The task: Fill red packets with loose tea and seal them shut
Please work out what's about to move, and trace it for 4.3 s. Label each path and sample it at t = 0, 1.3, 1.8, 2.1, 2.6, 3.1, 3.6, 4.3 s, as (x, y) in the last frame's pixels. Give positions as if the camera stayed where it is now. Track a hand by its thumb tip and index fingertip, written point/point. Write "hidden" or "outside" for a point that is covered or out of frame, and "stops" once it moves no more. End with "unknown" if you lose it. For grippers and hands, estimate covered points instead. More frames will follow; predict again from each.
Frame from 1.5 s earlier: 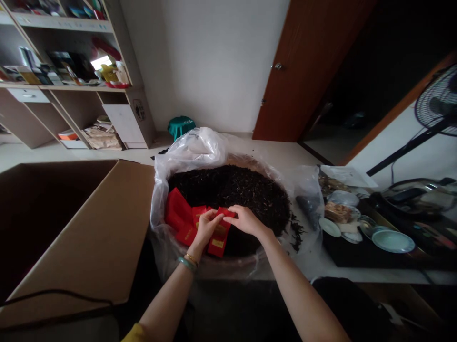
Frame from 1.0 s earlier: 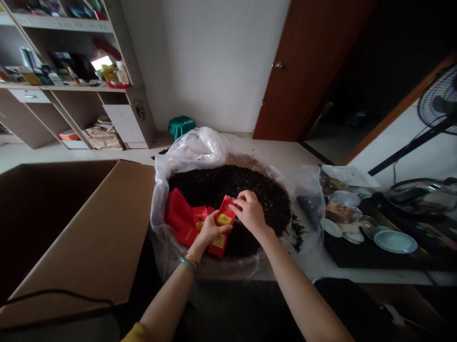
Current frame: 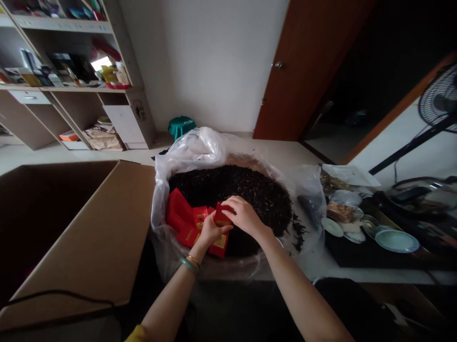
black handheld heat sealer: hidden (237, 214) (241, 208) (230, 210) (227, 210) (227, 210) (226, 208) (236, 210)
left hand: (234, 226)/(227, 215) (227, 217)/(226, 213) (228, 217)/(226, 213) (232, 224)/(229, 221) (232, 225)/(230, 220) (233, 224)/(230, 221) (229, 218)/(228, 216) (218, 209)/(218, 215)
right hand: (223, 211)/(219, 207) (236, 213)/(235, 203) (242, 214)/(242, 204) (231, 218)/(226, 204) (228, 218)/(221, 207) (227, 216)/(221, 208) (227, 215)/(220, 207) (233, 207)/(231, 203)

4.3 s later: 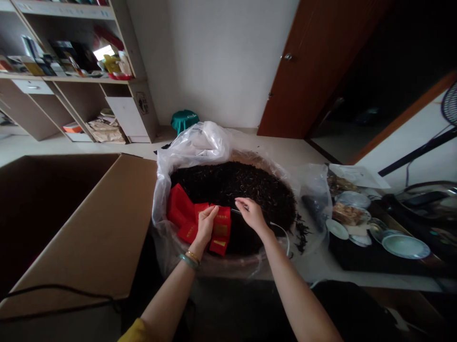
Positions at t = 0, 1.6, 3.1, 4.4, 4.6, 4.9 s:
red tea packet with gold label: (222, 223) (237, 232) (225, 219) (19, 218) hidden hidden
red tea packet with gold label: (218, 246) (225, 231) (227, 244) hidden hidden hidden
red tea packet with gold label: (201, 210) (203, 229) (210, 223) outside hidden hidden
black handheld heat sealer: (239, 209) (251, 216) stops
left hand: (220, 207)/(220, 212) (203, 210)/(204, 215) (212, 203)/(216, 199) outside outside/(2, 198) (155, 204)/(160, 197)
right hand: (236, 205)/(233, 201) (236, 213)/(234, 215) (225, 201)/(224, 200) (15, 184)/(23, 179) (3, 202)/(17, 194) (166, 206)/(168, 204)

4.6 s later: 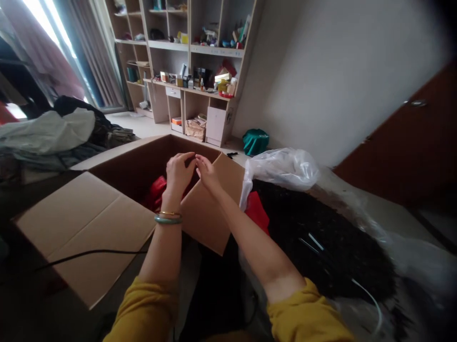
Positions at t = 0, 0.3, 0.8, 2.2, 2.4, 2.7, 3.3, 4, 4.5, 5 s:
stack of flat red packets: (257, 211) (257, 211) (259, 215) hidden (262, 221) (267, 223) (274, 232) (273, 230) (287, 228) (297, 235)
left hand: (195, 160)/(196, 155) (255, 197)/(256, 193) (273, 246)/(265, 215) unknown
right hand: (197, 158)/(195, 156) (265, 203)/(262, 201) (291, 246)/(284, 242) (279, 254)/(273, 255) (274, 268)/(270, 261) (274, 268)/(274, 267) (281, 281)/(283, 282) (282, 290)/(282, 292) (290, 253)/(285, 256) (291, 255)/(286, 257)

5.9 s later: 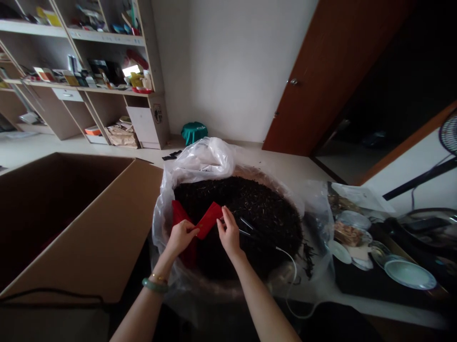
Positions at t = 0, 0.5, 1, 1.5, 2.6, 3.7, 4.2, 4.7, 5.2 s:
red tea packet with gold label: (208, 219) (205, 219) (210, 221) (220, 224) (226, 221) (223, 225) (220, 218) stops
flat red packet: hidden (186, 216) (197, 218) stops
left hand: (197, 228)/(197, 232) (189, 221)/(188, 224) (180, 211)/(172, 204) (222, 215)/(223, 217) (224, 225)/(228, 214) (224, 227)/(226, 218) (223, 222)/(220, 211) stops
right hand: (218, 219)/(221, 205) (221, 218)/(219, 218) (228, 216)/(223, 212) (230, 217)/(229, 206) (232, 215)/(227, 222) (225, 218)/(222, 229) (243, 210)/(250, 198) (227, 219)/(228, 202) (234, 215)/(229, 209)

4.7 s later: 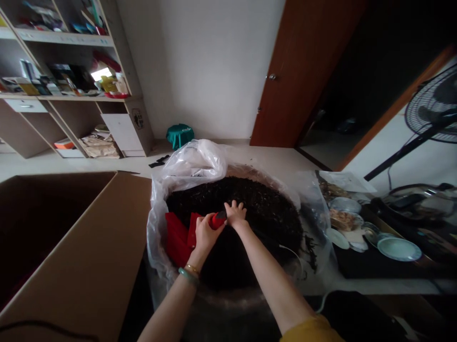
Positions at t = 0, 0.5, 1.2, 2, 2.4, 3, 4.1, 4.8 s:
left hand: (222, 224)/(216, 215) (224, 227)/(217, 214) (226, 228)/(220, 216) (233, 234)/(224, 217) (233, 233)/(223, 217) (231, 232)/(222, 216) (232, 231)/(224, 218) (232, 231)/(225, 220)
right hand: (226, 223)/(225, 205) (234, 219)/(227, 213) (230, 219)/(221, 218) (230, 218)/(222, 206) (233, 216)/(225, 206) (237, 260)/(230, 239) (231, 219)/(222, 216) (234, 217)/(226, 215)

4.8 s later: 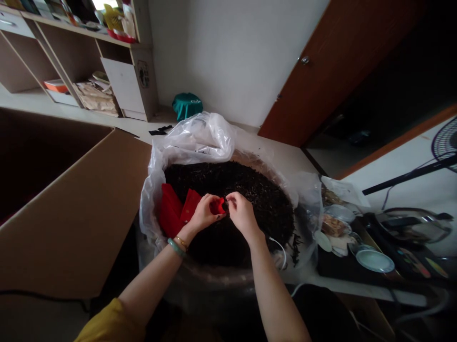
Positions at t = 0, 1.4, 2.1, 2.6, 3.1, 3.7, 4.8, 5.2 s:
red tea packet with gold label: (218, 206) (215, 205) (222, 221) (219, 209) (222, 211) (217, 209) (220, 211) (219, 214)
left hand: (224, 214)/(220, 202) (222, 210)/(217, 197) (224, 206)/(221, 211) (217, 199)/(214, 203) (220, 205)/(220, 200) (223, 212)/(222, 202) (226, 223)/(224, 199) (226, 223)/(226, 200)
right hand: (230, 201)/(223, 197) (219, 205)/(215, 201) (229, 201)/(229, 199) (219, 211)/(221, 207) (226, 205)/(223, 210) (222, 203)/(218, 206) (229, 207)/(225, 203) (225, 213)/(222, 213)

